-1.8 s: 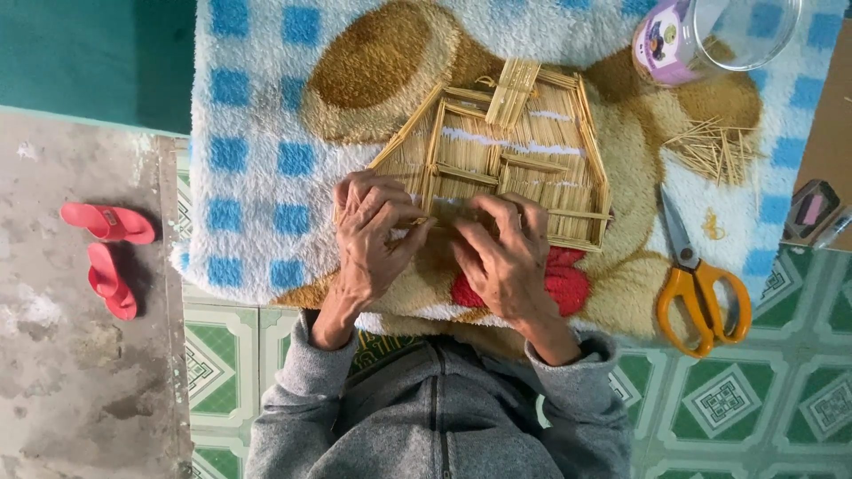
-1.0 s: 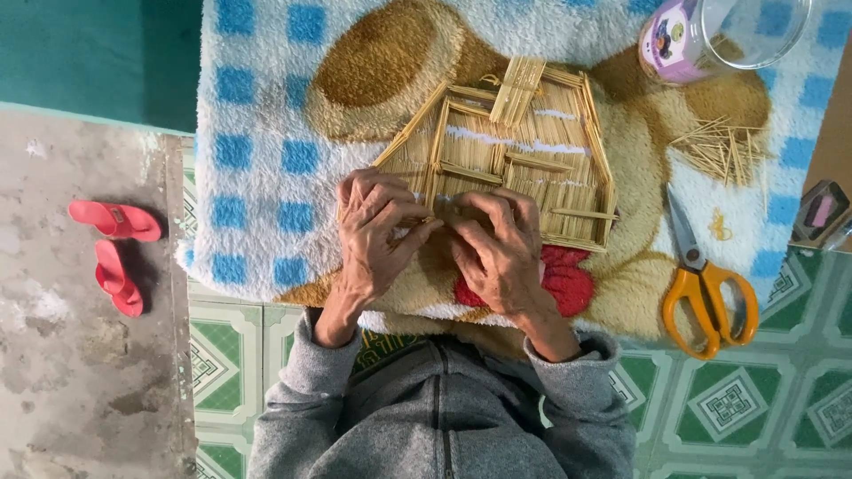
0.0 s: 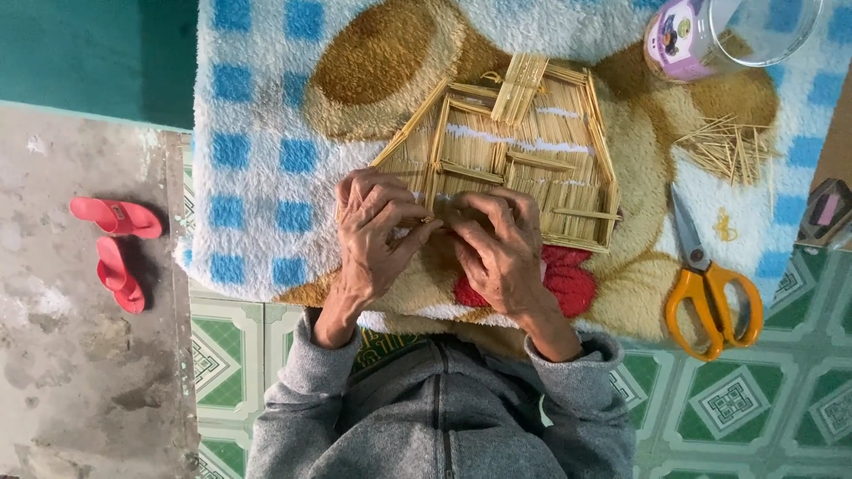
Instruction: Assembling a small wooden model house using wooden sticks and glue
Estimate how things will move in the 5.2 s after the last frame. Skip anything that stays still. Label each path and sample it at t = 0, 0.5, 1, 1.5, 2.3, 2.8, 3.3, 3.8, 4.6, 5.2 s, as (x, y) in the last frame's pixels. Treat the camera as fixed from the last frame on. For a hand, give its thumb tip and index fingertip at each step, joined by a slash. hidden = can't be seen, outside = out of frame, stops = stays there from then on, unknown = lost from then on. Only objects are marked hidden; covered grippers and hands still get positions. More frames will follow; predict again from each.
thin wooden stick: (443, 221) (444, 220) (461, 225) (460, 224) (461, 224) (466, 224) (470, 225) (468, 224) stops
right hand: (453, 226)/(449, 220) (451, 229)/(450, 224) (483, 233)/(492, 229) (482, 230)/(490, 229) (482, 226)/(493, 231) (481, 243)/(501, 223) (554, 238)/(553, 230) (490, 236)/(502, 225) (482, 230)/(490, 231) (483, 230)/(493, 231)

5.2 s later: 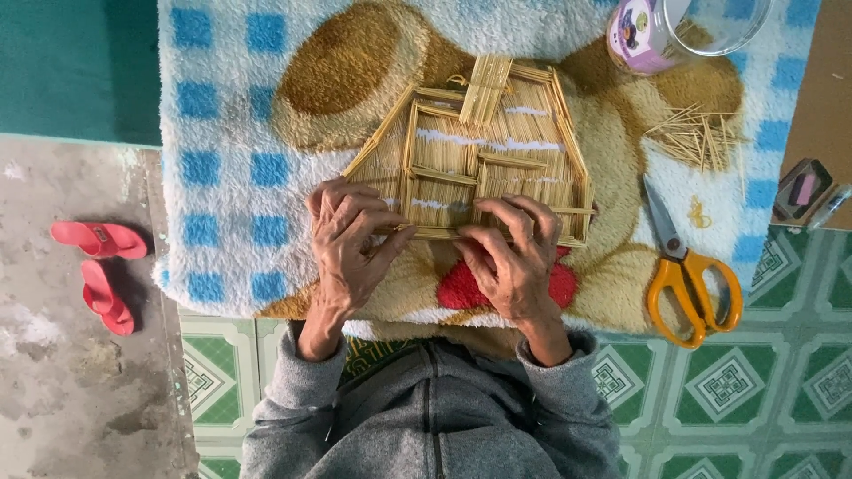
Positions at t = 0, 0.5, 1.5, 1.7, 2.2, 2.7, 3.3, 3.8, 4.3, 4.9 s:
thin wooden stick: (437, 230) (439, 229) (441, 230) (440, 230) (426, 231) (394, 226) (396, 229) (394, 234) (396, 229) (398, 226)
left hand: (416, 220)/(400, 220) (414, 223)/(402, 220) (417, 225)/(402, 222) (417, 227)/(402, 224) (409, 225)/(398, 223) (380, 220)/(391, 224) (393, 234)/(395, 226) (386, 239)/(387, 234) (384, 238)/(389, 233) (394, 230)/(391, 223)
right hand: (458, 232)/(468, 233) (468, 237)/(475, 230) (479, 233)/(479, 229) (479, 232)/(479, 227) (440, 248)/(447, 241) (385, 237)/(397, 225) (396, 233)/(404, 228) (395, 237)/(398, 230) (394, 236)/(400, 232) (397, 241)/(408, 229)

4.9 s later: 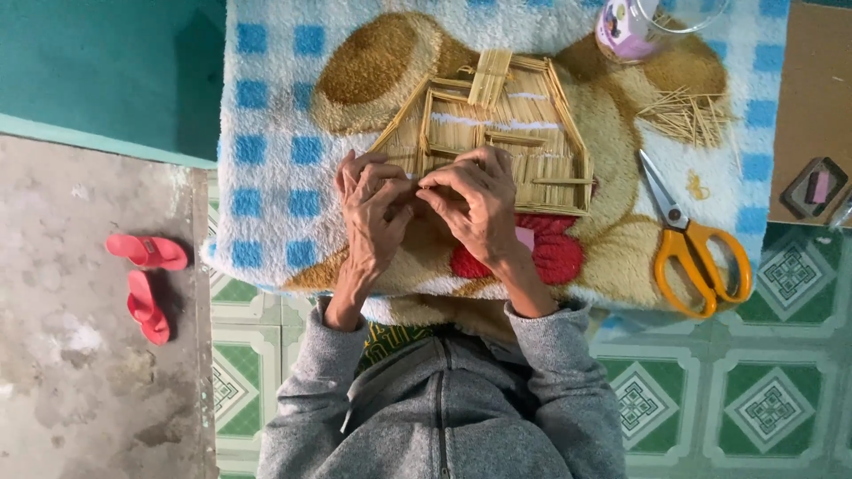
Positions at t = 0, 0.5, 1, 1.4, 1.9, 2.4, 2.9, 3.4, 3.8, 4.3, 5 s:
thin wooden stick: (417, 186) (432, 189) (430, 194) (428, 193) (429, 196) (461, 216) (455, 215) stops
right hand: (416, 190)/(425, 181) (440, 199)/(448, 192) (432, 207)/(440, 203) (433, 204)/(439, 200) (432, 207)/(438, 199) (516, 219)/(516, 206) (486, 216)/(488, 210) (481, 221)/(480, 214) stops

